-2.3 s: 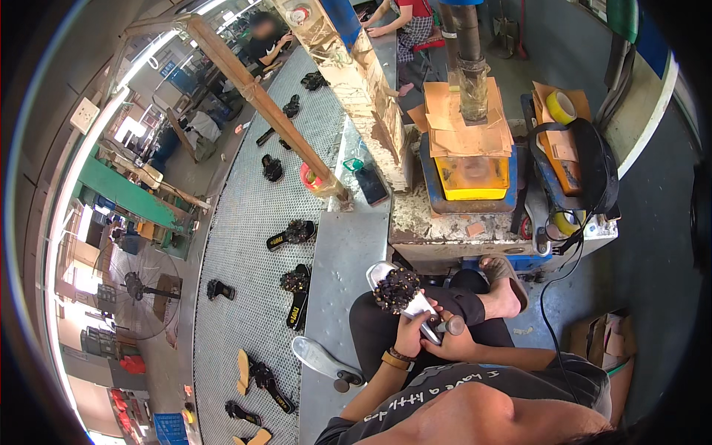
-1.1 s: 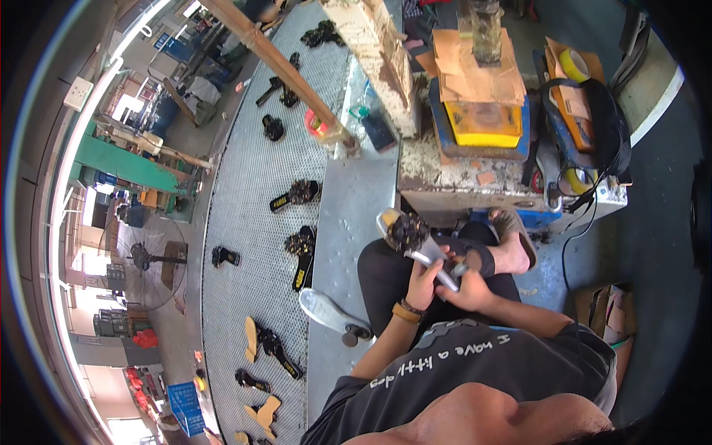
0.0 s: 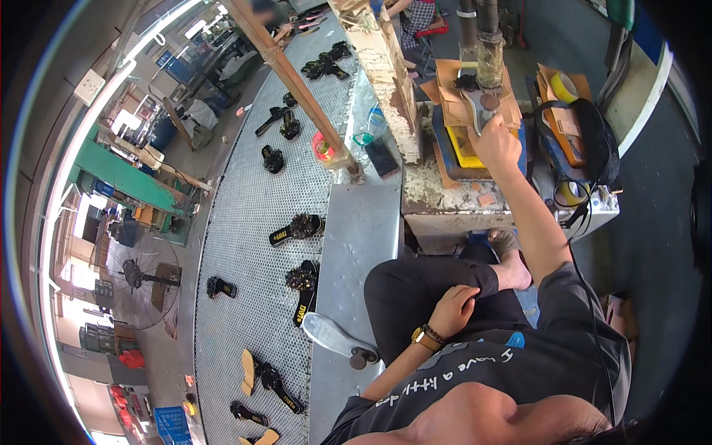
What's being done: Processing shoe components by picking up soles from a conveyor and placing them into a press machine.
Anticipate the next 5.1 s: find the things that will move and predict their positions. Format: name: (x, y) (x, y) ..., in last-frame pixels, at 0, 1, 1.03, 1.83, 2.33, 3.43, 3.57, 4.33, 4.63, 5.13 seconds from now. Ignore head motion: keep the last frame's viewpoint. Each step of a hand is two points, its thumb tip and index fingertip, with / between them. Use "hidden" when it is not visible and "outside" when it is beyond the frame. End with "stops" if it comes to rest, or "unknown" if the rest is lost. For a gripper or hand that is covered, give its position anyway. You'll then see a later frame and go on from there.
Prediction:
silver metal shoe last with knob: (481, 108) (481, 113) (480, 112) (489, 108) (489, 108) (489, 108) (489, 108) (481, 96) (478, 108) (342, 387)
black sandal with beaded flower: (469, 86) (469, 91) (467, 90) (474, 81) (474, 81) (474, 81) (474, 81) (464, 79) (461, 99) (283, 403)
black sandal with beaded flower: (304, 290) (304, 290) (304, 290) (304, 290) (304, 290) (225, 296) (233, 299) (287, 282) stops
black sandal with beaded flower: (221, 288) (221, 288) (221, 288) (221, 288) (221, 288) (221, 288) (188, 322) (226, 316) (321, 351) (295, 395)
left hand: (473, 300)/(477, 290) (478, 304)/(482, 294) (477, 305)/(481, 294) (476, 305)/(481, 297) (402, 324)/(404, 321) (239, 307)/(233, 312) (244, 302)/(238, 310) (257, 283)/(271, 270) (341, 337)/(367, 320) (315, 386)/(324, 365)
right hand: (472, 128)/(497, 126) (473, 130)/(499, 129) (471, 130)/(498, 129) (466, 226)/(494, 167) (452, 319)/(446, 312) (507, 128)/(519, 108) (511, 132)/(521, 112) (491, 101)/(507, 92) (482, 112)/(492, 102) (378, 383)/(371, 379)

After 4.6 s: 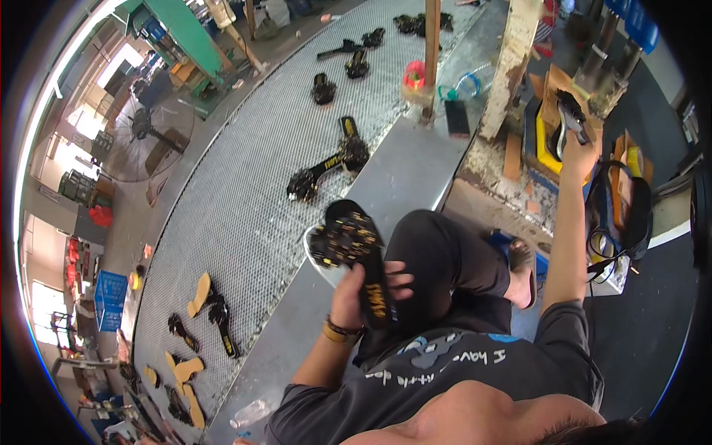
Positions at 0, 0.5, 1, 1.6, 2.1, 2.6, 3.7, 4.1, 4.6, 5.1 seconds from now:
silver metal shoe last with knob: (572, 125) (333, 320) (432, 259) (575, 134) (577, 116) (580, 116) (341, 294) (371, 264) (581, 142) (573, 122)
black sandal with beaded flower: (568, 107) (276, 313) stops
black sandal with beaded flower: (314, 177) (314, 177) (314, 177) (314, 177) (305, 185) (223, 181) (272, 276) (350, 246) (581, 122) (573, 103)
black sandal with beaded flower: (358, 261) (288, 298) (418, 240) (581, 115) (577, 95) (582, 96) (237, 281) stops
left hand: (355, 263)/(387, 258) (290, 308)/(311, 289) (427, 267)/(429, 241) (444, 316)/(464, 309) (301, 198)/(276, 190) (204, 193)/(178, 196) (290, 279)/(299, 266) (370, 275)/(367, 248) (466, 327)/(487, 313) (422, 268)/(434, 256)
right hand: (570, 131)/(580, 129) (369, 331)/(362, 324) (432, 303)/(444, 291) (554, 144)/(576, 159) (560, 128)/(585, 137) (569, 124)/(588, 129) (363, 314)/(357, 293) (383, 301)/(393, 268) (562, 155)/(587, 168) (557, 132)/(586, 144)

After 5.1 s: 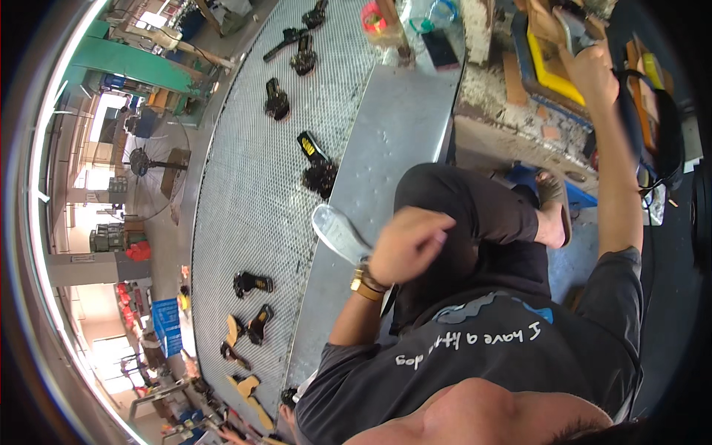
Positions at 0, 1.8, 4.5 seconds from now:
silver metal shoe last with knob: (576, 31) (596, 16) (590, 38)
black sandal with beaded flower: (570, 9) outside outside
black sandal with beaded flower: (317, 165) (275, 205) (274, 175)
left hand: (432, 231)/(443, 217) (290, 228)/(274, 225) (265, 201)/(256, 191)
right hand: (560, 45)/(598, 57) (505, 87)/(540, 5) (573, 61)/(589, 46)

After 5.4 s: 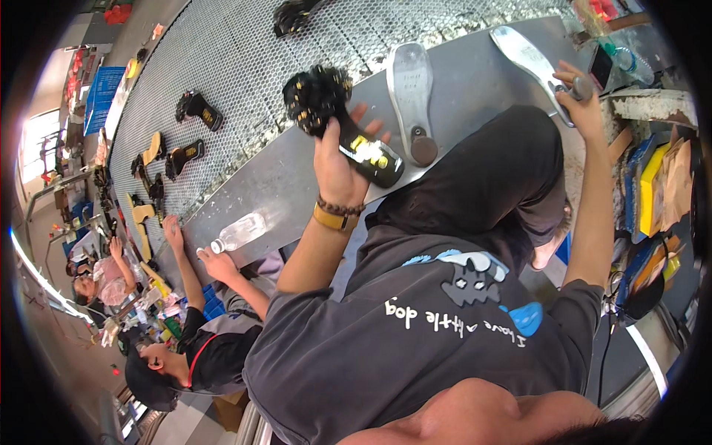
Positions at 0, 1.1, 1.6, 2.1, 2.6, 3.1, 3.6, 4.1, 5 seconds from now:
silver metal shoe last with knob: (412, 102) (467, 145) (575, 210) (664, 185) (675, 189) (679, 188) (677, 186) (468, 93) (407, 89)
black sandal with beaded flower: (339, 125) (437, 69) (607, 181) (691, 195) hidden hidden hidden (449, 10) (273, 98)
black sandal with beaded flower: outside outside outside outside outside outside (359, 5) (416, 94) (455, 107)
left hand: (333, 122)/(346, 105) (447, 116)/(473, 111) (575, 252)/(595, 205) (486, 113)/(499, 97) outside outside (348, 31)/(328, 15) (393, 96)/(419, 102) (441, 104)/(462, 110)
right hand: (558, 96)/(556, 85) (465, 241)/(499, 202) (545, 250)/(582, 232) (652, 187)/(656, 215) (665, 186)/(671, 213) (667, 200)/(672, 216) (675, 191)/(678, 203) (467, 141)/(468, 135) (541, 94)/(548, 90)

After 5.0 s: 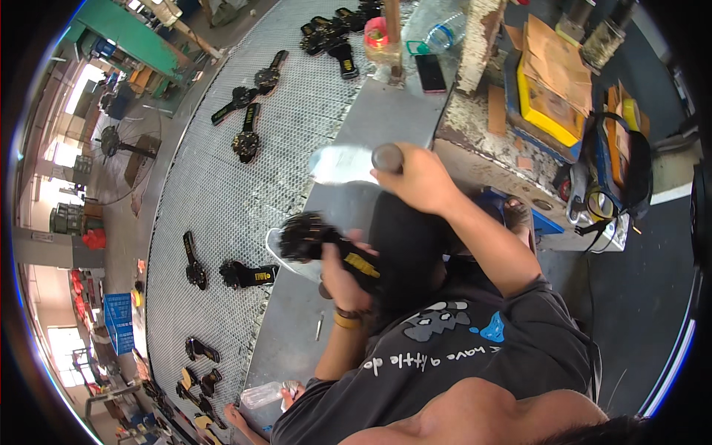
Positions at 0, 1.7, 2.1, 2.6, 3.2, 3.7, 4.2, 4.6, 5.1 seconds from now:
silver metal shoe last with knob: (352, 166) (583, 82) (580, 73) (372, 228) (456, 211) (579, 84) (575, 72) (573, 70) (570, 80)
black sandal with beaded flower: (328, 247) (566, 49) (570, 46) (298, 154) (239, 204) stops
black sandal with beaded flower: (246, 136) (248, 150) (393, 273) (301, 214) (427, 163) (576, 60) (563, 43) (565, 45) (570, 55)
black sandal with beaded flower: (344, 58) (344, 58) (344, 58) (344, 58) (344, 58) (344, 58) (329, 87) (320, 105) (349, 231)
left hand: (328, 246)/(350, 234) (247, 167)/(215, 155) (346, 256)/(399, 234) (325, 222)/(344, 208) (472, 243)/(457, 191) (451, 198)/(460, 183) (334, 94)/(300, 97) (330, 114)/(322, 116) (360, 240)/(375, 222)
right hand: (381, 177)/(389, 163) (579, 89)/(593, 94) (579, 71)/(595, 77) (402, 254)/(404, 244) (457, 252)/(470, 223) (559, 95)/(584, 112) (573, 88)/(597, 95) (573, 77)/(591, 82) (572, 86)/(584, 85)

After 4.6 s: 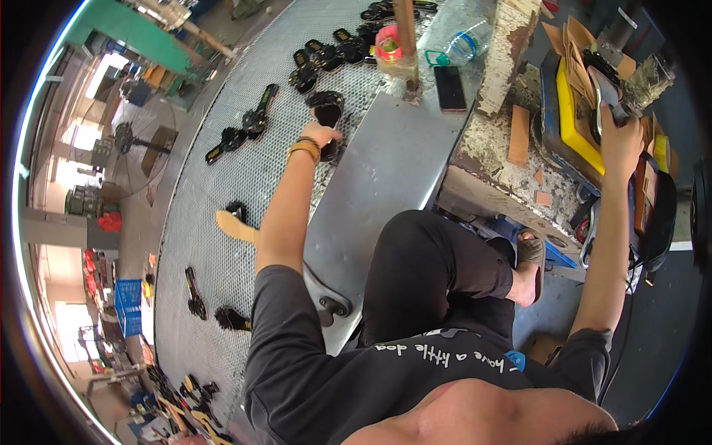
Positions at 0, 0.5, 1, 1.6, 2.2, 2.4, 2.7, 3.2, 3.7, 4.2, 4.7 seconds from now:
silver metal shoe last with knob: (606, 98) (602, 107) (356, 313) (572, 161) (609, 107) (614, 106) (617, 109) (617, 112) (605, 100) (335, 249) (345, 217)
black sandal with beaded flower: (601, 69) (606, 83) (223, 257) stops
black sandal with beaded flower: (327, 117) (332, 281) (282, 283) (583, 127) (597, 72) (595, 69) (596, 67) (599, 72) (598, 77) (200, 308) (200, 308)
black sandal with beaded flower: (226, 145) (226, 145) (226, 145) (226, 145) (226, 145) (216, 162) (218, 162) (297, 178) (246, 240) (276, 300) (287, 331)
left hand: (338, 127)/(330, 128) (350, 280)/(370, 260) (310, 289)/(341, 266) (448, 371)/(479, 373) (245, 177)/(242, 167) (227, 168)/(214, 170) (224, 165)/(210, 169) (283, 194)/(272, 176) (302, 235)/(313, 227) (290, 266)/(304, 252) (293, 313)/(308, 295)
right hand: (605, 104)/(624, 111) (603, 115)/(616, 114) (388, 341)/(390, 337) (561, 198)/(579, 195) (589, 116)/(630, 133) (608, 124)/(628, 132) (616, 126)/(632, 130) (613, 123)/(633, 123) (610, 105)/(625, 111) (365, 258)/(368, 251) (349, 273)/(345, 248)

